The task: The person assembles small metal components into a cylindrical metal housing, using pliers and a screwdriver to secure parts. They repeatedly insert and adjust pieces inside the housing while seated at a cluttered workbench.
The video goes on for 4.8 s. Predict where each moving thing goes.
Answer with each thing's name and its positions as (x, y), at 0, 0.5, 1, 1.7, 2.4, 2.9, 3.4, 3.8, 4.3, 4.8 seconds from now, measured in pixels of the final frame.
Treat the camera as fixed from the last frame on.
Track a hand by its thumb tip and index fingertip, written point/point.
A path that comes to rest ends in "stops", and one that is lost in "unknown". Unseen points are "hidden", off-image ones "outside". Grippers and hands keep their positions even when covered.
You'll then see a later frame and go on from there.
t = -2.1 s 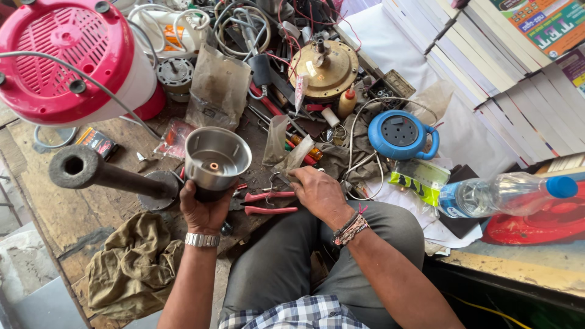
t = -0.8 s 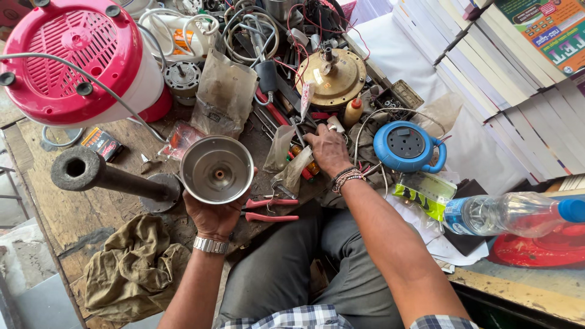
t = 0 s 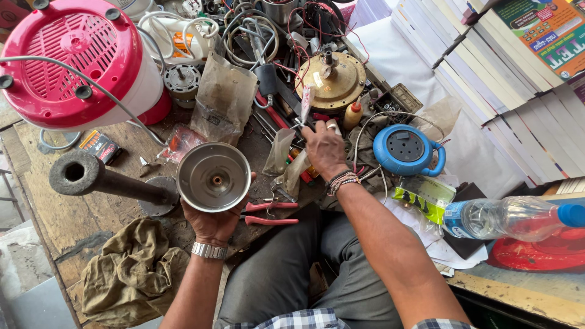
steel mixer jar with black base: (214, 177) (211, 178) (228, 181) (240, 164) (239, 160) (242, 150) (245, 150) (258, 157) (265, 142) (245, 163)
T-handle socket wrench: hidden hidden hidden (313, 142) (318, 140) (300, 166) (304, 166) (297, 182) (307, 171) (277, 196)
left hand: (177, 194)/(219, 159) (175, 194)/(214, 161) (188, 192)/(219, 165) (197, 165)/(229, 149) (194, 162)/(225, 148) (195, 144)/(231, 132) (201, 142)/(234, 132) (228, 145)/(247, 137) (229, 159)/(236, 126) (200, 159)/(245, 127)
right hand: (311, 135)/(309, 134) (311, 142)/(302, 134) (312, 146)/(312, 145) (338, 135)/(339, 139) (373, 143)/(365, 144) (348, 163)/(340, 163) (348, 162)/(340, 162) (317, 200)/(294, 187) (300, 189)/(303, 161) (282, 200)/(280, 215)

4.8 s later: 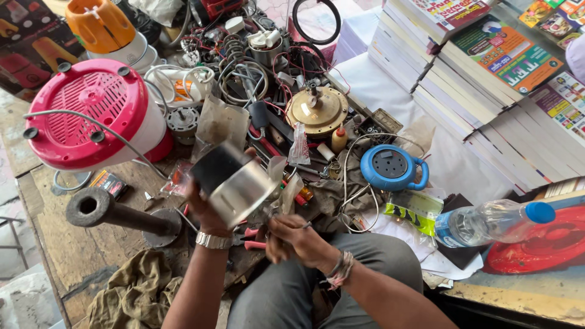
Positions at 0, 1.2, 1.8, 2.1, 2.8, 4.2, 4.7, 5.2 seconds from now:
steel mixer jar with black base: (232, 184) (240, 174) (246, 181) (243, 180) (218, 180) (243, 181) (236, 174) (239, 179)
T-handle socket wrench: (266, 215) (267, 205) (267, 199) (268, 194) (254, 198) (273, 202) (263, 193) (267, 197)
left hand: (191, 182)/(232, 152) (200, 181)/(223, 160) (212, 171)/(238, 160) (208, 171)/(227, 162) (189, 178)/(204, 164) (209, 171)/(226, 161) (202, 166)/(220, 154) (204, 171)/(224, 159)
right hand: (270, 218)/(270, 233) (272, 220)/(268, 211) (270, 221)/(297, 167) (282, 215)/(279, 187) (261, 228)/(272, 192) (280, 206)/(267, 190) (290, 210)/(273, 191) (274, 209)/(268, 193)

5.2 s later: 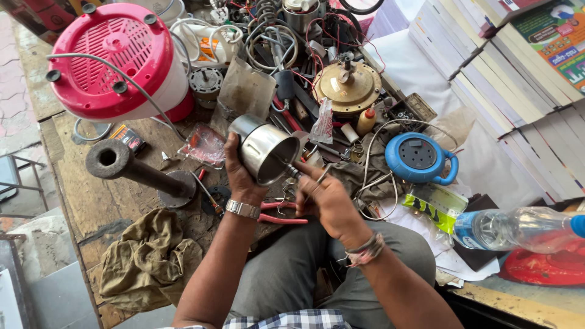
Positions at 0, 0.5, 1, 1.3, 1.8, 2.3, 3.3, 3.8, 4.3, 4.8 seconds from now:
steel mixer jar with black base: (265, 150) (258, 148) (233, 147) (227, 160) (233, 164) (241, 154) (286, 166) (285, 170) (284, 167) (296, 177)
T-handle socket wrench: (295, 172) (302, 176) (298, 167) (344, 132) (332, 138) stops
metal mixer blade with shaft: (287, 192) (287, 192) (287, 192) (287, 192) (287, 192) (286, 177) (297, 170) (284, 168) (287, 163) (299, 175)
left hand: (232, 137)/(251, 128) (221, 134)/(243, 123) (200, 142)/(221, 127) (188, 155)/(214, 140) (194, 158)/(221, 143) (204, 156)/(229, 144) (253, 159)/(278, 156) (248, 159)/(282, 153) (249, 158)/(285, 154) (264, 162)/(300, 161)
right hand: (299, 185)/(294, 168) (314, 200)/(316, 151) (329, 194)/(316, 190) (360, 156)/(349, 153) (312, 180)/(311, 178) (290, 182)/(286, 175) (298, 173)/(298, 166) (329, 153)/(332, 146) (286, 190)/(285, 176) (305, 185)/(303, 178)

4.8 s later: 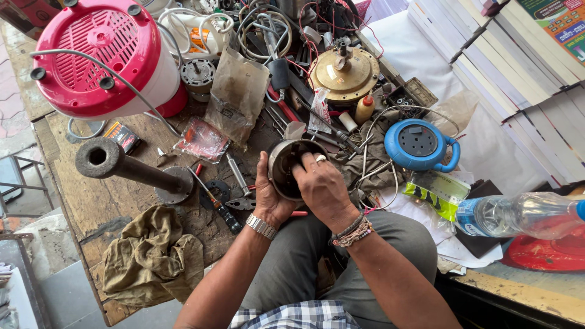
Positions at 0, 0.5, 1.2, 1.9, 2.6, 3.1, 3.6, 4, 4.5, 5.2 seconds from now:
steel mixer jar with black base: (292, 167) (298, 169) (287, 164) (302, 169) (288, 162) (284, 167) (284, 172) (286, 173) (308, 152) (284, 178)
metal mixer blade with shaft: (291, 164) (299, 162) (285, 161) (302, 167) (294, 165) hidden hidden hidden hidden (234, 157)
left hand: (259, 153)/(296, 151) (266, 155)/(300, 156) (249, 151)/(286, 147) (270, 149)/(281, 163) (253, 144)/(256, 144) (280, 167)/(282, 155) (272, 164)/(289, 150) (273, 168)/(290, 152) (278, 168)/(281, 160) (228, 166)/(230, 150)
right hand: (302, 175)/(299, 168) (309, 174)/(313, 179) (305, 169)/(297, 159) (323, 143)/(301, 149) (324, 143)/(304, 147) (304, 167)/(315, 132) (279, 199)/(310, 132) (281, 202)/(311, 133) (325, 156)/(356, 116) (278, 185)/(303, 141)

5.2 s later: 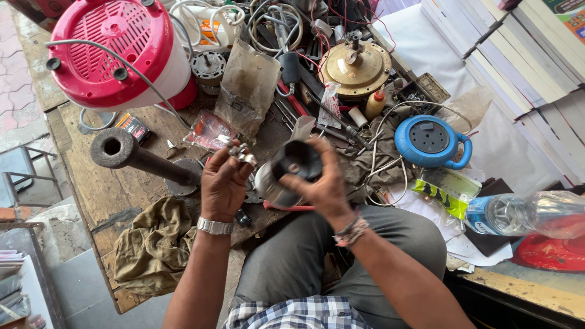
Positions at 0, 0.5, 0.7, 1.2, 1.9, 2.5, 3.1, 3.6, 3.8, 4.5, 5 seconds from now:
steel mixer jar with black base: (289, 174) (253, 199) (255, 184) stops
metal mixer blade with shaft: (239, 152) (259, 103) (266, 100) (257, 136) (252, 140) (253, 139) (262, 131) (270, 134) (275, 138) (280, 142) (281, 142)
left hand: (233, 160)/(235, 144) (253, 116)/(255, 103) (265, 108)/(265, 97) (256, 145)/(253, 131) (248, 148)/(248, 133) (250, 148)/(249, 133) (259, 140)/(258, 125) (270, 145)/(271, 130) (275, 148)/(275, 133) (277, 152)/(280, 137) (280, 152)/(282, 138)
right hand: (283, 181)/(310, 137) (260, 200)/(263, 166) (276, 189)/(272, 173) (431, 100)/(436, 88) (423, 113)/(425, 112) (422, 107)/(424, 103) (415, 88)/(416, 85) (364, 96)/(361, 97) (299, 132)/(299, 131) (288, 147)/(288, 135) (285, 149)/(289, 130)

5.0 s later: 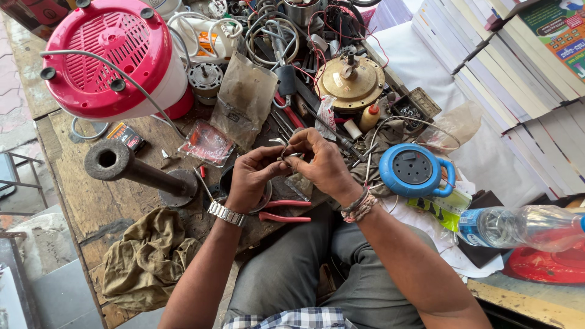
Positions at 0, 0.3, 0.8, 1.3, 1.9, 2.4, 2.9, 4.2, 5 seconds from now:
metal mixer blade with shaft: (282, 154) (280, 153) (282, 153) (280, 151) (278, 150) (276, 150) (274, 148) (279, 152) (255, 140)
left hand: (280, 164)/(283, 149) (277, 161)/(278, 147) (280, 162)/(281, 146) (279, 161)/(280, 145) (276, 160)/(277, 145) (274, 161)/(275, 145) (274, 158)/(274, 144) (274, 161)/(279, 147) (249, 150)/(251, 135)
right hand: (286, 160)/(290, 142) (369, 111)/(374, 106) (437, 110)/(440, 103) (416, 112)/(418, 107) (422, 108)/(426, 108) (429, 108)/(432, 104) (428, 102)/(429, 97) (290, 159)/(289, 147) (291, 174)/(285, 144)

